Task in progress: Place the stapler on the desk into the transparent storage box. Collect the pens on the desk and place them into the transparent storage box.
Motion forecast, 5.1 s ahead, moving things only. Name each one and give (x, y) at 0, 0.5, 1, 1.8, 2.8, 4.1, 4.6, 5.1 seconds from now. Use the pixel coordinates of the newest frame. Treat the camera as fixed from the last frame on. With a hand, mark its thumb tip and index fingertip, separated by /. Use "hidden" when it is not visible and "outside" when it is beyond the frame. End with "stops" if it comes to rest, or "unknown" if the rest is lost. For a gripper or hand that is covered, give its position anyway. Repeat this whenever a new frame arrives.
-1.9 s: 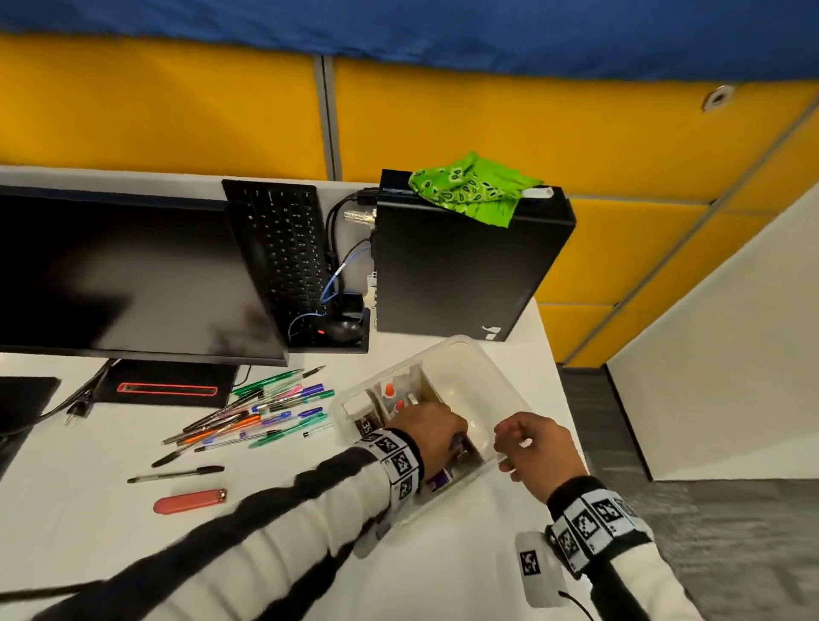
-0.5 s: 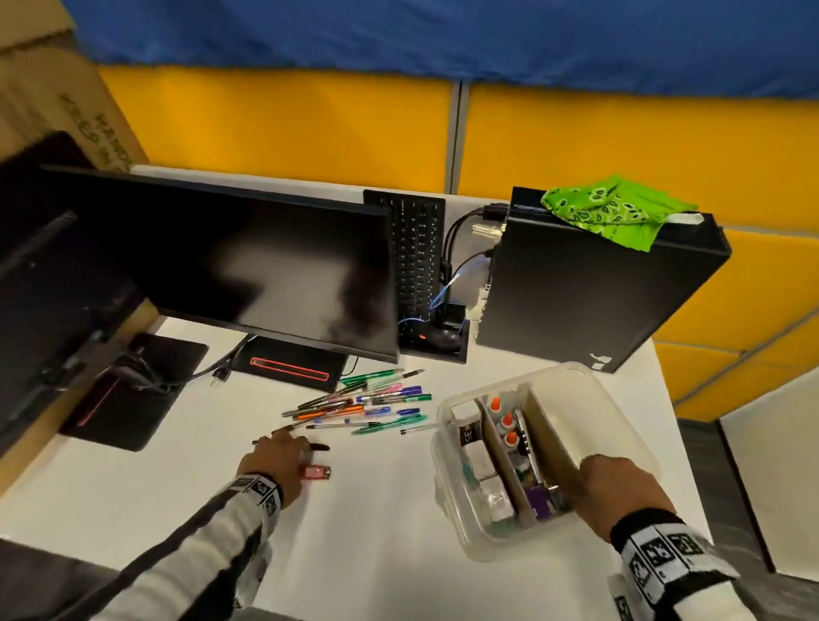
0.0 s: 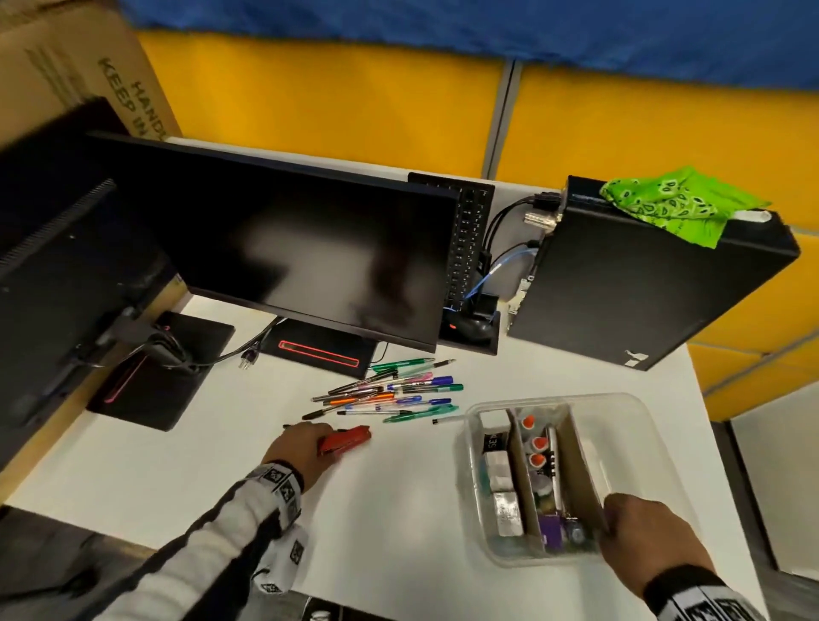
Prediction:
red stapler: (340, 442) (482, 473) (534, 487) stops
bunch of colored pens: (390, 393) (390, 393) (390, 393) (395, 391) (394, 407) (463, 404) (447, 406) (417, 398)
transparent storage box: (569, 476) (560, 474) (574, 458) stops
left hand: (339, 456)/(340, 448) (475, 459)/(485, 453) (473, 430)/(496, 429) (350, 438)/(352, 380) (354, 447)/(359, 432) (403, 414)/(412, 396) (389, 423)/(392, 412) (404, 405)/(406, 395)
right hand: (593, 525)/(610, 534) (580, 521)/(591, 529) (578, 522)/(581, 526) (381, 469)/(384, 450) (333, 405)/(328, 415) (480, 392)/(487, 410) (461, 402)/(456, 405) (420, 410)/(420, 402)

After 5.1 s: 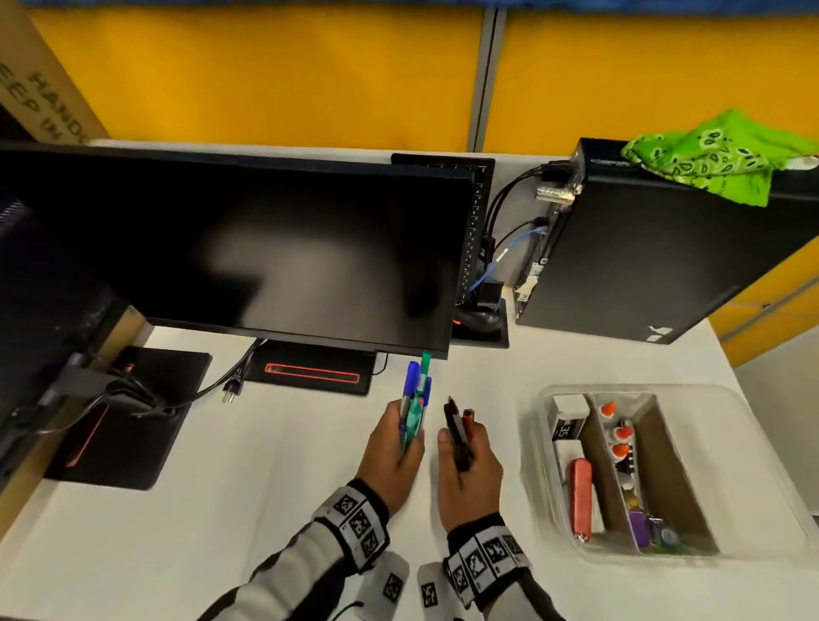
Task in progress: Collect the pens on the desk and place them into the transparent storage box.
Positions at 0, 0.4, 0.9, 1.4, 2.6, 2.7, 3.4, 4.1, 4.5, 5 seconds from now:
bunch of colored pens: (435, 416) (448, 425) (448, 455) (454, 426) (567, 419) (657, 414) (708, 467) (447, 483) stops
black-capped pen: hidden hidden hidden hidden (408, 527) (416, 507) (690, 391) hidden hidden hidden
transparent storage box: (659, 471) (659, 471) (659, 471) (659, 471) (659, 471) (659, 471) (659, 471) (659, 471) (618, 467) (392, 473)
left hand: (422, 427)/(423, 414) (445, 443)/(445, 417) (438, 472)/(440, 443) (437, 450)/(436, 401) (396, 525)/(406, 509) (408, 513)/(411, 497) (692, 394)/(699, 377) (653, 397)/(635, 359) (498, 458)/(503, 447) (283, 460)/(290, 448)
right hand: (443, 432)/(443, 425) (413, 456)/(439, 419) (422, 468)/(426, 452) (427, 440)/(434, 414) (544, 406)/(539, 410) (618, 398)/(613, 404) (688, 486)/(688, 475) (783, 480)/(779, 470) (749, 493)/(729, 483) (498, 503)/(488, 500)

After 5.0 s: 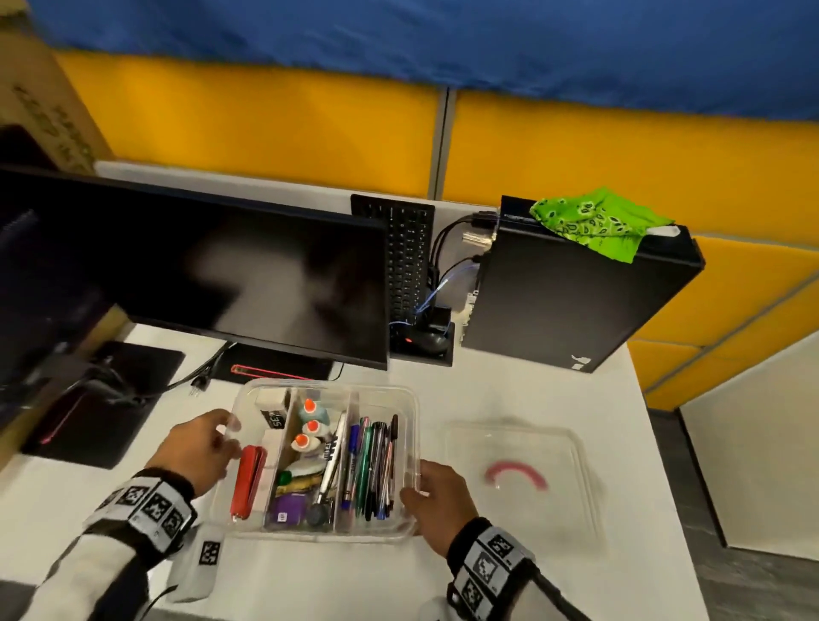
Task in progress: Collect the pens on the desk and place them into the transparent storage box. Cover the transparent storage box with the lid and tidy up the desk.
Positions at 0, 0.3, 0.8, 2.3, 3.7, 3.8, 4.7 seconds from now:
transparent storage box: (320, 461) (314, 466) (334, 464) (329, 477) (347, 482) (351, 475) (341, 462)
clear lid with pink handle: (518, 484) (518, 484) (506, 480) (325, 470) (343, 477) (347, 469) (341, 458)
left hand: (230, 445)/(237, 435) (234, 446)/(240, 433) (244, 450)/(247, 440) (256, 436)/(260, 437) (319, 569)/(352, 462) (330, 572)/(354, 465) (346, 502)/(371, 461)
right hand: (405, 492)/(397, 489) (419, 469)/(418, 469) (572, 519)/(578, 530) (415, 479)/(419, 482) (375, 431)/(377, 419) (373, 420)/(377, 407) (376, 418)/(384, 403)

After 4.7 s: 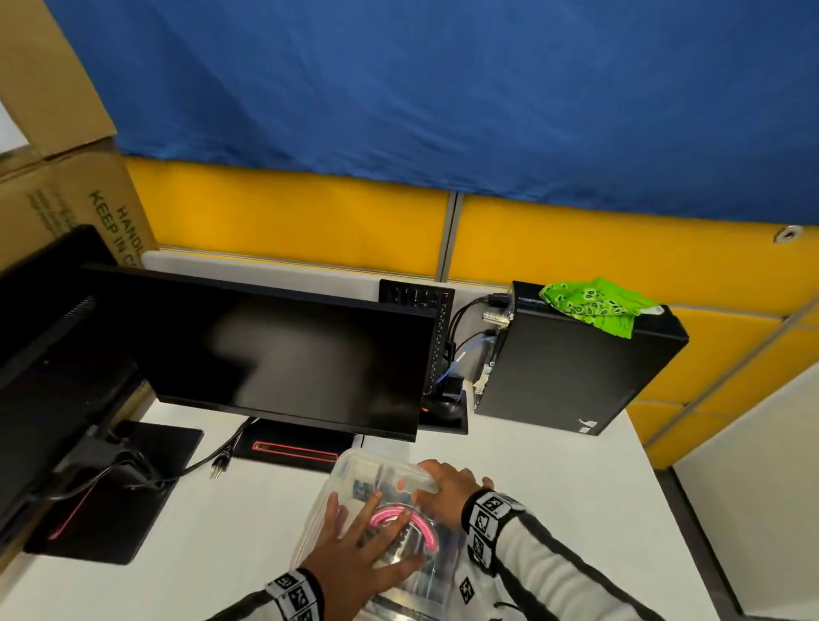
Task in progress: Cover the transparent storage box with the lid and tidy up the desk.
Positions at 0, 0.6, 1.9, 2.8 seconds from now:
transparent storage box: (384, 540) (386, 537) (405, 536) (443, 555)
clear lid with pink handle: (386, 535) (388, 534) (405, 532) (445, 550)
left hand: (393, 584)/(412, 537) (406, 578)/(422, 537) (353, 508)/(344, 495) (368, 529)/(361, 527)
right hand: (414, 492)/(417, 476) (416, 487)/(424, 459) (484, 521)/(510, 537) (528, 525)/(542, 546)

